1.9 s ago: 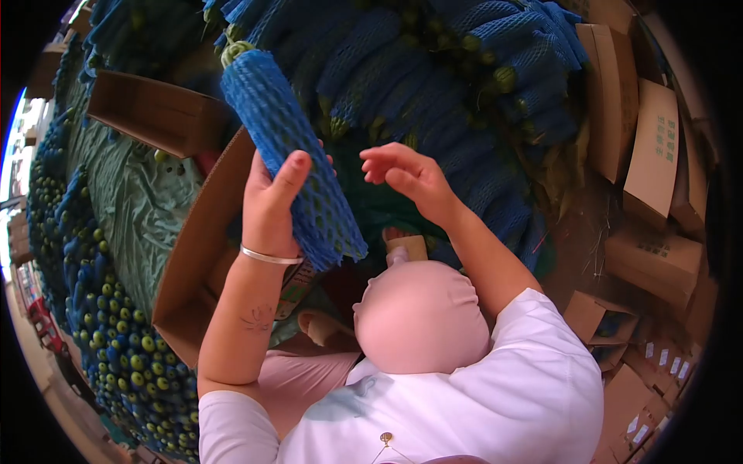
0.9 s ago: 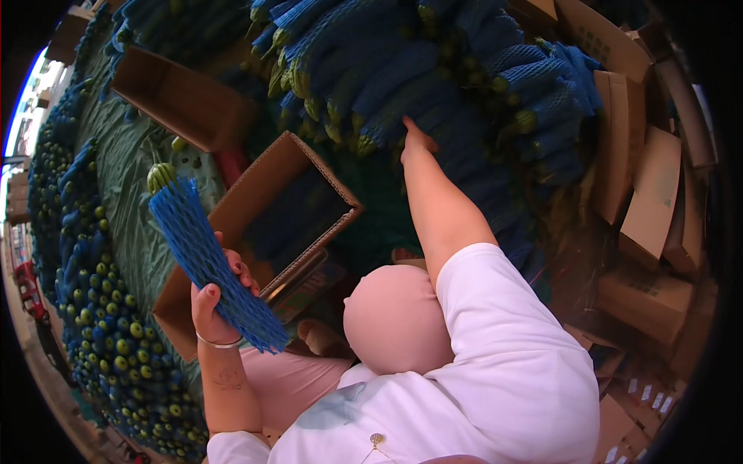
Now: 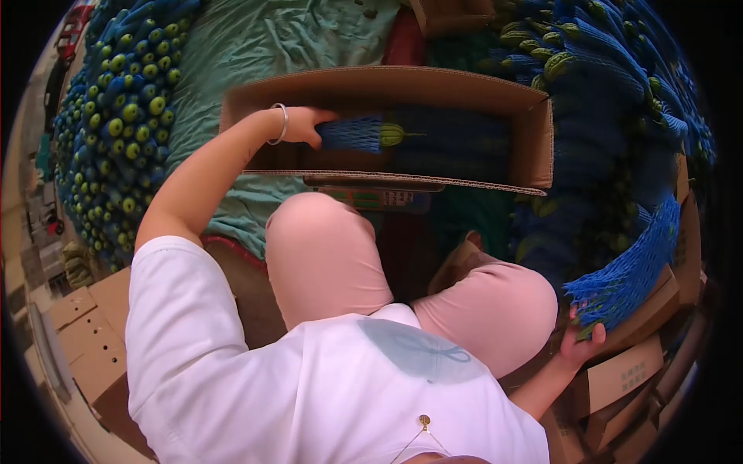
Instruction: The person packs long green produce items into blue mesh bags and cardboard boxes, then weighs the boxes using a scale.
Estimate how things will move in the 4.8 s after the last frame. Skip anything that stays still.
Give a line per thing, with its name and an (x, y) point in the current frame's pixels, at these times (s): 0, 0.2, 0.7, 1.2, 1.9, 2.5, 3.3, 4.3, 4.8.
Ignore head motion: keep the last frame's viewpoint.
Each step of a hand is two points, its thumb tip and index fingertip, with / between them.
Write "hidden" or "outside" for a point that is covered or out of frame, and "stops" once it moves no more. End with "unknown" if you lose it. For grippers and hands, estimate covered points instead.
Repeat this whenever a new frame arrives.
green gourd in blue mesh sleeve: (354, 135) (347, 157) hidden hidden hidden hidden hidden hidden hidden
pair of green gourds in blue mesh sleeves: (633, 269) (660, 249) (276, 66) (330, 127) (336, 134) (343, 129) hidden hidden hidden
green gourd in blue mesh sleeve: hidden hidden hidden hidden hidden hidden (611, 265) (456, 173) (458, 169)
left hand: (316, 148)/(336, 125) (312, 170)/(331, 146) (267, 135)/(352, 35) (327, 144)/(351, 104) (351, 152)/(358, 123) (347, 131)/(344, 107) (534, 243)/(609, 193) (392, 173)/(447, 140) (401, 174)/(449, 132)
right hand: (597, 329)/(601, 297) (608, 338)/(627, 285) (368, 217)/(386, 98) (591, 150)/(590, 98) (599, 187)/(602, 148) (529, 189)/(566, 194) (609, 363)/(625, 304) (569, 232)/(568, 226) (551, 142)/(575, 179)

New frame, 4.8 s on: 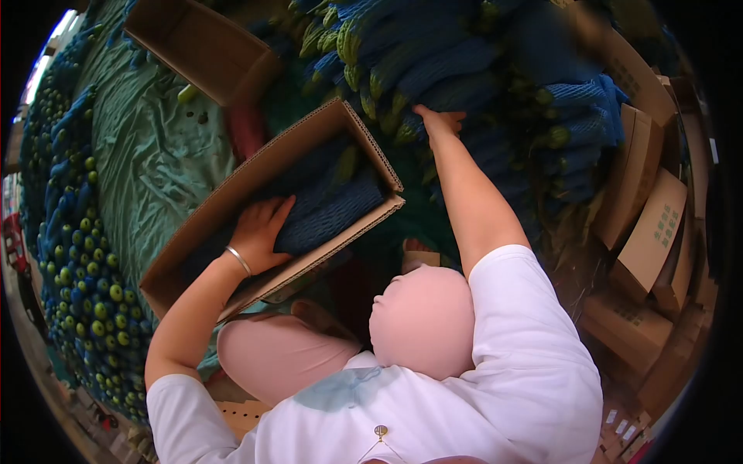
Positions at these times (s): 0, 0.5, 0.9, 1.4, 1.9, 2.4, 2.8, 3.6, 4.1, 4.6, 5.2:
green gourd in blue mesh sleeve: hidden hidden hidden (504, 141) (217, 243) (297, 184) stops
green gourd in blue mesh sleeve: hidden hidden hidden hidden hidden hidden hidden (468, 133) (337, 193) (385, 209) (214, 291)
green gourd in blue mesh sleeve: hidden hidden hidden hidden hidden hidden hidden hidden (459, 123) (422, 157) (220, 256)
left hand: (285, 260)/(292, 199) (282, 243)/(277, 202) (297, 230)/(292, 202) (283, 256)/(270, 217) (295, 269)/(286, 226) (257, 234)/(243, 204) (253, 235)/(241, 202) (429, 158)/(403, 112) (321, 183)/(365, 136) (382, 149)/(410, 110) (221, 282)/(220, 245)
right hand: (412, 108)/(466, 117) (435, 101)/(465, 100) (447, 109)/(455, 109) (499, 151)/(490, 146) (269, 242)/(226, 223) (322, 111)/(314, 93) (427, 113)/(468, 96) (478, 177)/(459, 150) (444, 124)/(462, 124) (490, 180)/(482, 165) (468, 191)/(476, 193)

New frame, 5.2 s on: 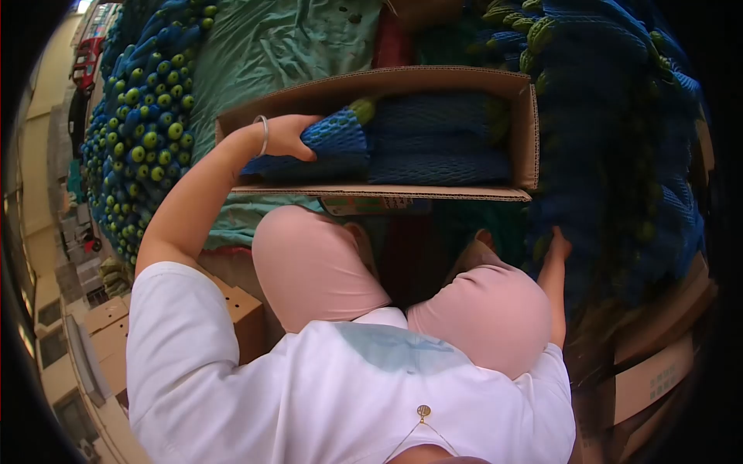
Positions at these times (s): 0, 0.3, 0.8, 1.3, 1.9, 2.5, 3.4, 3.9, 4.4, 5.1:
long cardboard box of gourds: (383, 136) (383, 136) (383, 136) (383, 136) (383, 136) (383, 136) (383, 136) (383, 136) (383, 136) (404, 139)
green gourd in blue mesh sleeve: (323, 137) (315, 149) (314, 152) hidden hidden hidden hidden hidden hidden hidden
green gourd in blue mesh sleeve: (560, 220) (584, 237) (359, 152) (292, 138) (286, 125) (286, 134) (209, 165) (612, 242) hidden hidden
left hand: (311, 160)/(328, 128) (302, 168)/(311, 130) (303, 162)/(306, 132) (282, 168)/(285, 154) (268, 138)/(269, 131) (288, 129)/(292, 103) (162, 121)/(171, 79) (310, 154)/(318, 119) (314, 151)/(322, 128) (226, 130)/(231, 119)
right hand: (552, 225)/(556, 232) (591, 261)/(587, 252) (418, 212)/(429, 133) (288, 141)/(282, 119) (292, 121)/(286, 105) (520, 184)/(507, 147) (365, 187)/(332, 151) (606, 223)/(621, 222) (545, 152)/(550, 134) (570, 199)/(570, 194)

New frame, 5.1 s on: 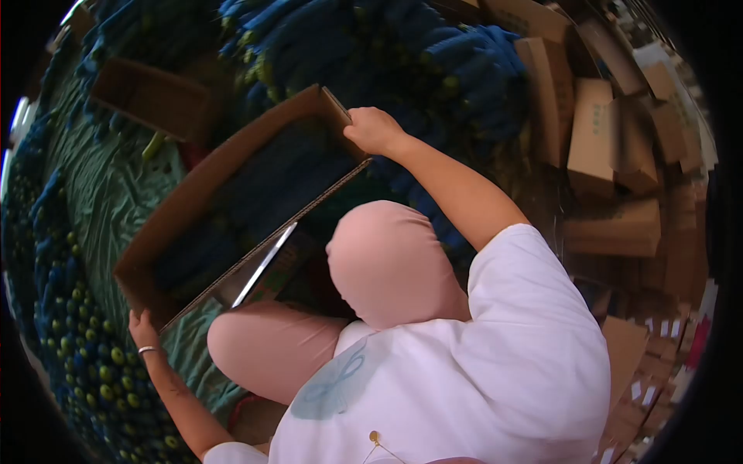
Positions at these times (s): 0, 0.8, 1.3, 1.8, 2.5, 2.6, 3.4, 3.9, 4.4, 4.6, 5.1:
long cardboard box of gourds: (241, 209) (555, 212) (573, 245) (584, 288) (584, 300) (582, 300) (576, 297) stops
left hand: (144, 308)/(141, 298) (505, 137)/(508, 124) (552, 237)/(550, 221) (572, 291)/(569, 278) (516, 180)/(513, 166) (485, 178)/(483, 163) (244, 302)/(258, 286) (240, 388)/(256, 364) (199, 415)/(207, 400) (189, 395)/(204, 384) (545, 346)/(525, 326)
right hand: (351, 129)/(354, 127) (616, 290)/(616, 285) (638, 290)/(637, 288) (537, 299)/(538, 291) (582, 276)/(583, 278) (574, 274)/(575, 275) (436, 235)/(415, 217) (419, 313)/(411, 301) outside/(587, 450) (586, 460)/(585, 452) (600, 404)/(596, 403)

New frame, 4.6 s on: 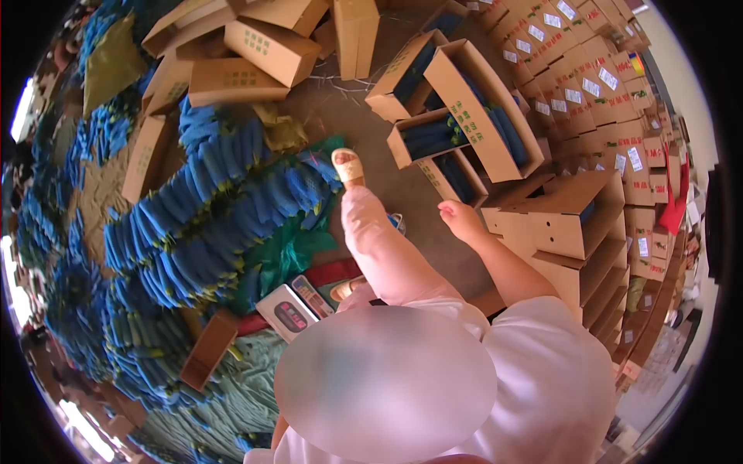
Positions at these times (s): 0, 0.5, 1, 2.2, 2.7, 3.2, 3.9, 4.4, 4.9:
empty long cardboard box: (355, 35) (355, 35) (355, 35) outside (525, 167) (297, 182) (328, 83) stops
left hand: (307, 355)/(308, 350) (292, 277)/(291, 273) (344, 20)/(340, 11) outside outside outside outside outside outside
right hand: (439, 215)/(438, 209) (456, 143)/(456, 143) (464, 147)/(463, 147) outside (464, 119)/(471, 138) (272, 133)/(264, 146) (386, 43)/(387, 45) (419, 18)/(419, 18) outside

